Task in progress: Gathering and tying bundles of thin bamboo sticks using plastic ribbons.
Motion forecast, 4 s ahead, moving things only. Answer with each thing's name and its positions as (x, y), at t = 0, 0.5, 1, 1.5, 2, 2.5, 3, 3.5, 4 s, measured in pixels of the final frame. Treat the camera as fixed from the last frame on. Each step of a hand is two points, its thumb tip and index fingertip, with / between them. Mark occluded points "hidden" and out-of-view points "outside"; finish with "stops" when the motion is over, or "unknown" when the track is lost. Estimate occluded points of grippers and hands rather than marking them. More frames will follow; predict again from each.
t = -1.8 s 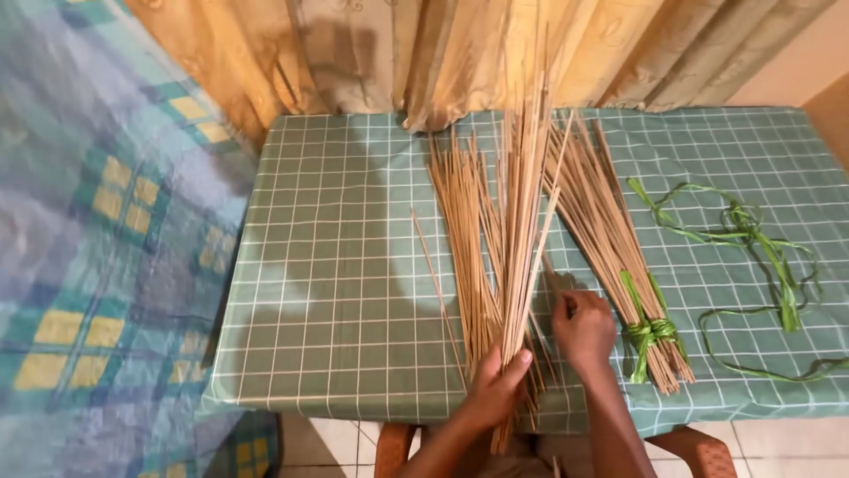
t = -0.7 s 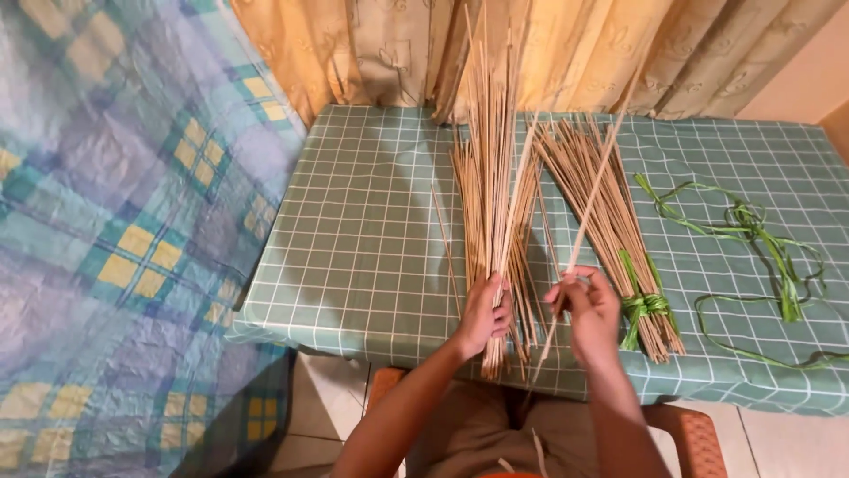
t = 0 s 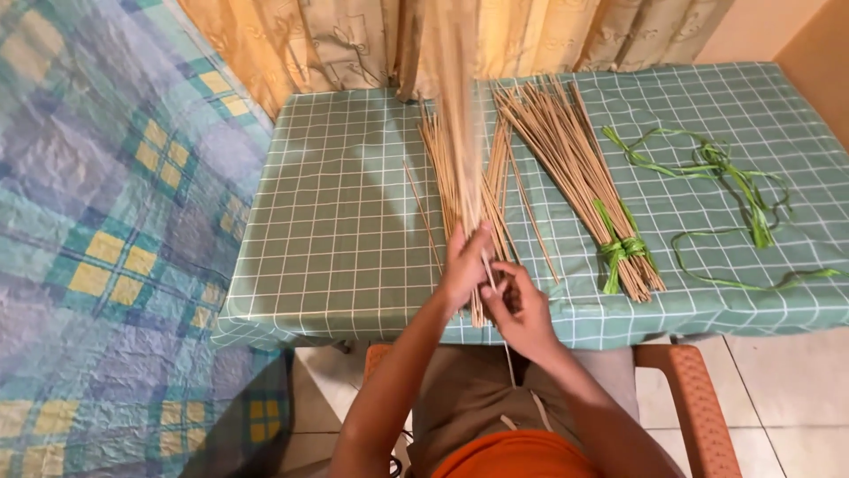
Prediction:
bundle of thin bamboo sticks: (463, 159) (450, 158) (477, 169) (484, 182) (456, 171) (451, 169) (460, 165) (472, 172) (436, 172)
single thin bamboo stick: (486, 259) (481, 236) (490, 234) hidden hidden hidden hidden hidden hidden
single thin bamboo stick: hidden hidden hidden hidden (518, 189) (569, 179) (478, 196) (488, 159) hidden
left hand: (485, 219)/(486, 224) (475, 197)/(474, 202) (500, 239)/(498, 228) (470, 236)/(495, 244) (441, 223)/(477, 228) (451, 223)/(471, 227) (471, 226)/(473, 229) (470, 232)/(474, 253) (457, 219)/(465, 238)
right hand: (488, 289)/(492, 268) (515, 336)/(518, 336) (501, 328)/(504, 325) (508, 242)/(521, 229) (527, 253)/(521, 229) (572, 242)/(571, 213) (485, 277)/(483, 240) (476, 281)/(482, 242) (491, 339)/(488, 283)

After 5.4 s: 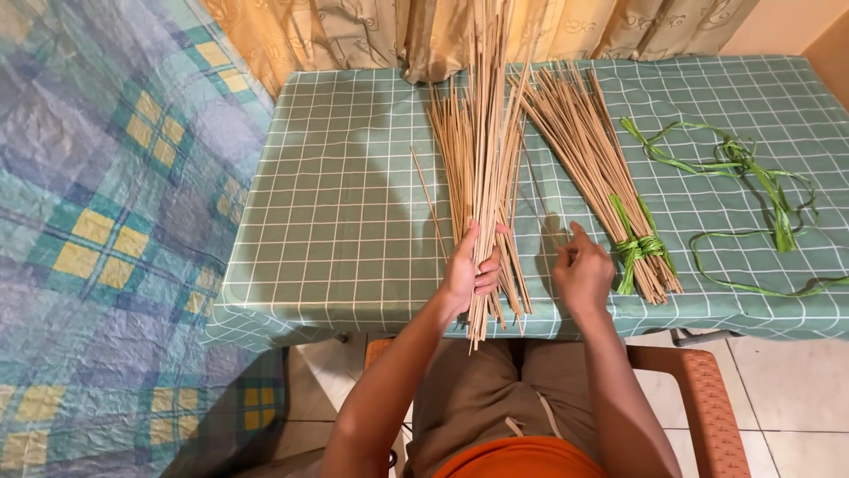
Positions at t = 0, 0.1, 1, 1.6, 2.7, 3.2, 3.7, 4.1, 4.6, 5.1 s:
bundle of thin bamboo sticks: (487, 173) (485, 170) (471, 166) (462, 167) (482, 169) (461, 165) (469, 170) (473, 179) (463, 168) (461, 170)
single thin bamboo stick: (544, 206) (544, 211) (493, 184) hidden hidden hidden hidden hidden hidden hidden
single thin dark bamboo stick: hidden hidden (541, 201) (540, 197) (499, 204) hidden hidden hidden hidden hidden
single thin bamboo stick: hidden hidden hidden hidden hidden hidden (539, 193) (535, 182) (490, 200) hidden
left hand: (469, 220)/(505, 230) (467, 219)/(503, 230) (498, 234)/(489, 245) (494, 226)/(490, 243) (491, 231)/(490, 246) (488, 226)/(480, 237) (493, 228)/(489, 239) (484, 220)/(500, 237) (482, 225)/(483, 239) (485, 225)/(489, 246)
right hand: (559, 254)/(569, 229) (565, 256)/(570, 227) (493, 288)/(499, 249) (554, 253)/(557, 247) (494, 283)/(496, 254) (510, 270)/(529, 248) (552, 268)/(545, 236) (535, 266)/(550, 221) (504, 267)/(507, 247) (529, 266)/(535, 262)

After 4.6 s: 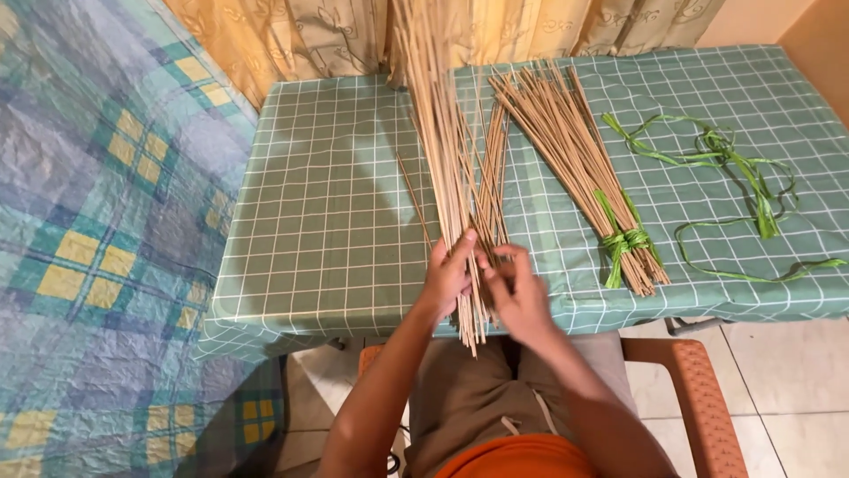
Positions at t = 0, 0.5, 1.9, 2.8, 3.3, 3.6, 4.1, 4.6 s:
bundle of thin bamboo sticks: (446, 175) (443, 177) (455, 182) (462, 179) (467, 141) (452, 142) (324, 144) (352, 159)
single thin bamboo stick: hidden (508, 229) (521, 219) (483, 233) hidden hidden hidden hidden
left hand: (467, 231)/(469, 244) (469, 231)/(475, 252) (477, 233)/(475, 260) (496, 243)/(476, 255) (507, 169)/(514, 192) (488, 165)/(497, 185) (406, 157)/(417, 187) (443, 177)/(446, 201)
right hand: (490, 272)/(492, 251) (517, 269)/(523, 264) (536, 259)/(540, 255) (481, 291)/(484, 274) (605, 243)/(574, 240) (591, 240)/(575, 238) (581, 288)/(574, 274) (559, 267)/(559, 260)

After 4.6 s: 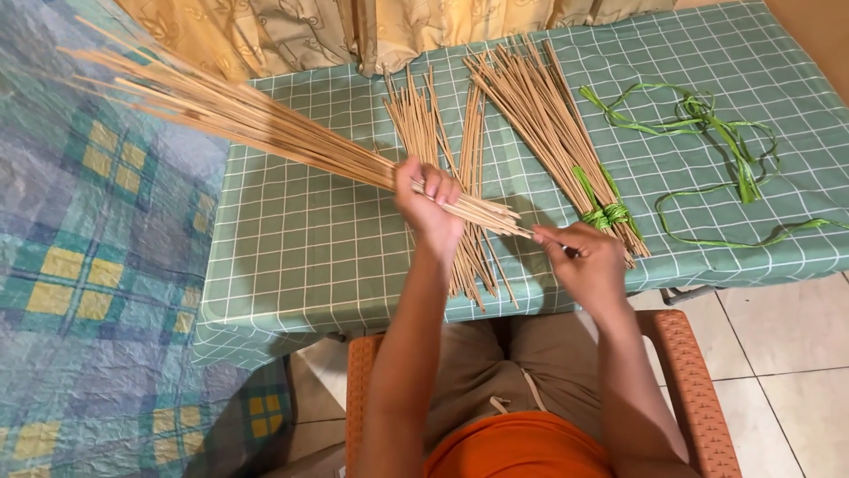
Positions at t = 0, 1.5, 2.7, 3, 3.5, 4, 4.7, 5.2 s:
bundle of thin bamboo sticks: (318, 149) (344, 175) (343, 175) (332, 174) (363, 200) (369, 232) (351, 232) (330, 219)
green plastic ribbon: (698, 117) (698, 117) (698, 117) (698, 117) (698, 117) (704, 111) (601, 87) (545, 151)
left hand: (413, 159)/(418, 183) (424, 167)/(431, 199) (436, 178)/(441, 205) (435, 178)/(446, 210) (477, 181)/(487, 190) (465, 206)/(485, 209) (444, 205)/(466, 201) (450, 219)/(477, 225)
right hand: (538, 240)/(536, 233) (544, 236)/(545, 228) (549, 236)/(549, 230) (545, 236)/(541, 200) (546, 221)/(551, 205) (634, 118)/(636, 109) (585, 73)/(576, 69) (525, 159)/(495, 159)

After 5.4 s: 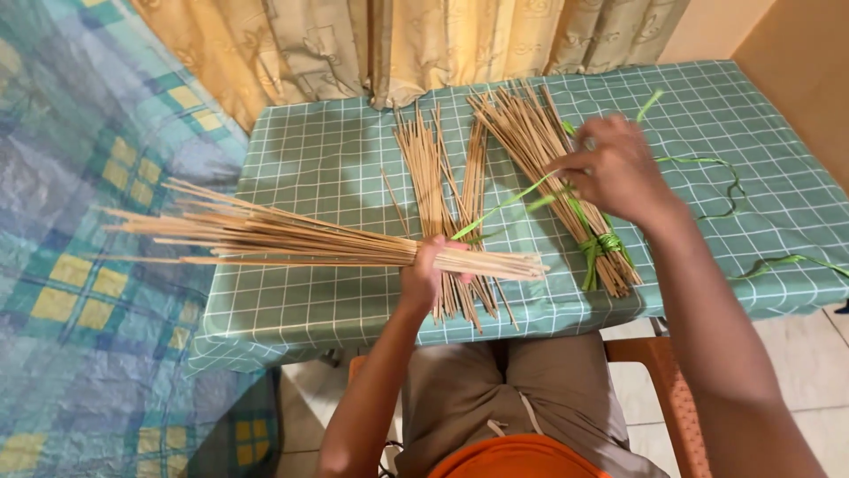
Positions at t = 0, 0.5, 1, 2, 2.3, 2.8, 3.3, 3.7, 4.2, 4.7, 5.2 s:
bundle of thin bamboo sticks: (332, 246) (328, 243) (334, 258) (350, 263) (369, 255) (382, 240) (318, 227) (332, 221) (331, 193) (333, 212) (351, 216)
green plastic ribbon: (564, 179) (612, 158) (559, 220) (519, 296) (523, 301) (505, 291) (529, 265) (538, 237) (503, 216) (494, 217) (511, 218)
left hand: (437, 241)/(464, 249) (430, 254)/(452, 265) (411, 231)/(433, 231) (406, 233)/(434, 233) (425, 230)/(454, 230) (464, 206)/(492, 202) (454, 206)/(480, 198) (458, 207)/(479, 209) (448, 193)/(468, 210) (442, 202)/(462, 213) (460, 198)/(486, 209)
right hand: (560, 173)/(554, 169) (641, 136)/(642, 122) (570, 206)/(582, 188) (516, 245)/(514, 239) (552, 234)/(543, 223) (508, 241)/(513, 228) (542, 251)/(527, 239) (567, 218)/(552, 226) (528, 232)/(517, 244) (517, 254)/(504, 252) (488, 276)/(491, 284)

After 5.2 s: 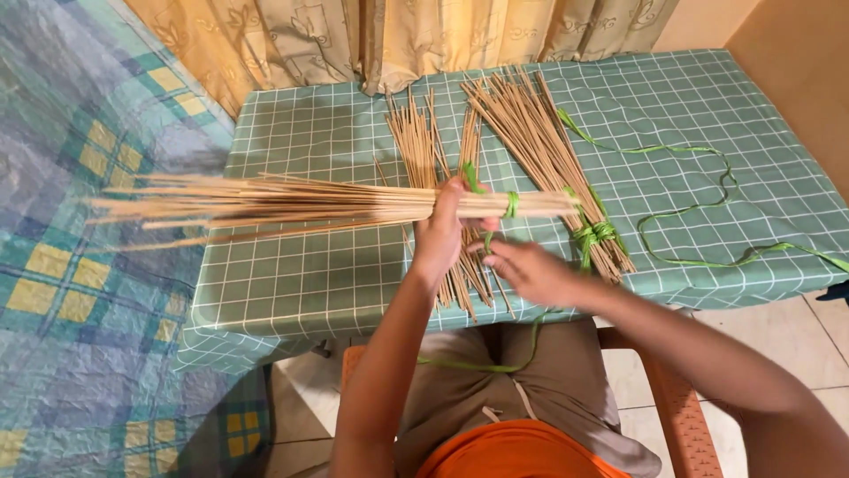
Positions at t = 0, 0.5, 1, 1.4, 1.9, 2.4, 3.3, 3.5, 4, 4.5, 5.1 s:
bundle of thin bamboo sticks: (345, 204) (369, 201) (371, 204) (376, 187) (363, 176) (349, 191) (297, 202) (332, 198) (346, 199) (343, 204) (324, 200)
green plastic ribbon: (511, 206) (511, 220) (510, 222) (513, 265) (512, 257) (502, 242) (483, 225) (498, 253) (495, 254) stops
left hand: (457, 185)/(483, 197) (463, 193)/(488, 203) (459, 191)/(492, 203) (481, 217)/(498, 242) (479, 212)/(494, 234) (465, 208)/(476, 223) (441, 197)/(455, 213) (459, 218)/(473, 236) (455, 217)/(471, 234) (459, 217)/(471, 220) (478, 234)/(473, 241)
right hand: (485, 265)/(489, 273) (507, 243)/(502, 249) (523, 241)/(508, 233) (529, 219)/(510, 222) (525, 218)/(503, 212) (537, 200)/(518, 201) (504, 241)/(501, 243) (517, 228)/(500, 231) (519, 223)/(516, 217) (508, 228)/(519, 220) (483, 241)/(492, 217)

